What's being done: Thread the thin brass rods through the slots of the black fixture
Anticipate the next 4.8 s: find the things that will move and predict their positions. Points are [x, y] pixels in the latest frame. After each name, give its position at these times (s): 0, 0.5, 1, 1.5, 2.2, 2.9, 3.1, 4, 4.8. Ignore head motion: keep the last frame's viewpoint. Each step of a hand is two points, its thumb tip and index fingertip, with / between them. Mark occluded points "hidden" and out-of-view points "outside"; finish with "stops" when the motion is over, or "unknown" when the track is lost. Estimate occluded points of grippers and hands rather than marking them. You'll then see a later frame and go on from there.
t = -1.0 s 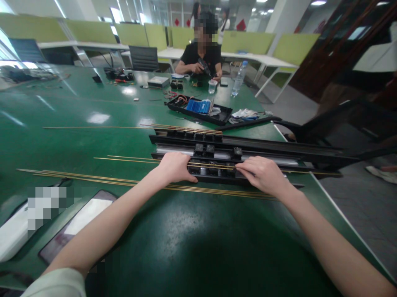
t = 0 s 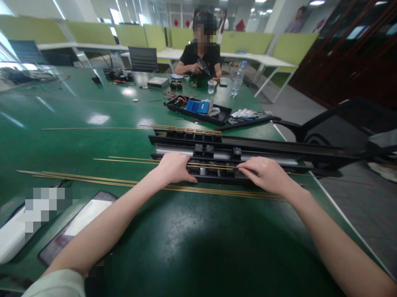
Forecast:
right hand: [242, 169]/[237, 169] [247, 169]/[246, 170] [266, 171]/[266, 173] [284, 173]/[283, 175] [304, 174]/[301, 176] [317, 176]/[312, 176] [321, 172]/[312, 171] [238, 172]/[229, 167] [238, 168]/[232, 168]

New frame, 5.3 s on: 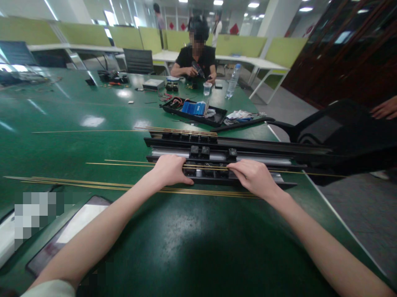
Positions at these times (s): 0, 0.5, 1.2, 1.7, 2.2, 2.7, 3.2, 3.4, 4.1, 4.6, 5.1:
right hand: [233, 170]/[227, 169] [233, 169]/[227, 168] [234, 169]/[229, 168] [237, 169]/[233, 169] [243, 170]/[240, 170] [249, 170]/[247, 171] [255, 171]/[257, 176] [259, 171]/[262, 176] [279, 171]/[280, 176] [294, 173]/[293, 176] [302, 168]/[306, 175]

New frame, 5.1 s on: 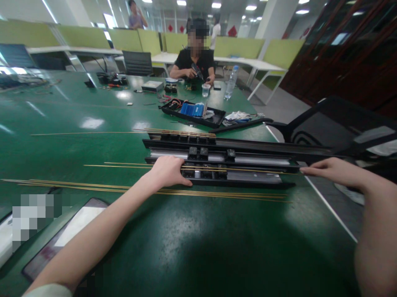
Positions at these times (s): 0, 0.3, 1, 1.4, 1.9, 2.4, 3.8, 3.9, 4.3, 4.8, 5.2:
right hand: [299, 168]/[304, 175] [301, 168]/[301, 170] [266, 164]/[266, 165] [247, 164]/[239, 162] [230, 170]/[225, 171] [231, 169]/[227, 171] [233, 170]/[227, 170] [233, 169]/[228, 170] [234, 169]/[228, 170] [234, 169]/[230, 170] [236, 169]/[237, 172]

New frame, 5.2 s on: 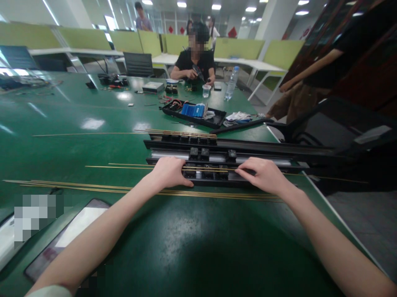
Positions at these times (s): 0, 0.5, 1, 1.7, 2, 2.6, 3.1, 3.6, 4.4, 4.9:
right hand: [238, 170]/[239, 172] [246, 171]/[250, 174] [254, 171]/[259, 176] [268, 171]/[279, 180] [278, 171]/[283, 179] [272, 160]/[270, 161] [231, 173]/[226, 169] [233, 170]/[231, 172] [236, 171]/[231, 172] [237, 171]/[233, 172]

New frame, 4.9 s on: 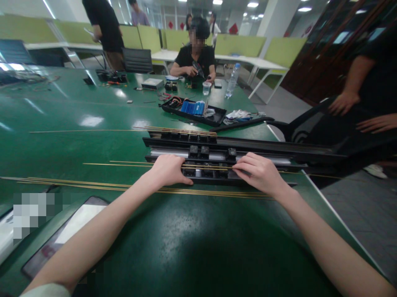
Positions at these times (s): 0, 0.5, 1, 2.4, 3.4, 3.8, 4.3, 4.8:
right hand: [237, 169]/[233, 170] [240, 169]/[237, 171] [246, 170]/[245, 170] [275, 171]/[275, 176] [232, 170]/[227, 170] stops

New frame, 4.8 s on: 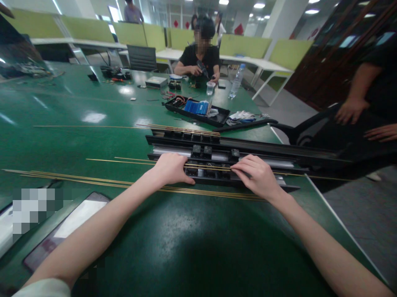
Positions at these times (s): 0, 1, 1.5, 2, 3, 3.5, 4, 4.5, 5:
right hand: [235, 170]/[230, 170] [236, 170]/[232, 170] [237, 169]/[233, 170] [237, 170]/[235, 171] [253, 172]/[257, 177] [261, 172]/[269, 180] [270, 172]/[276, 180] unknown

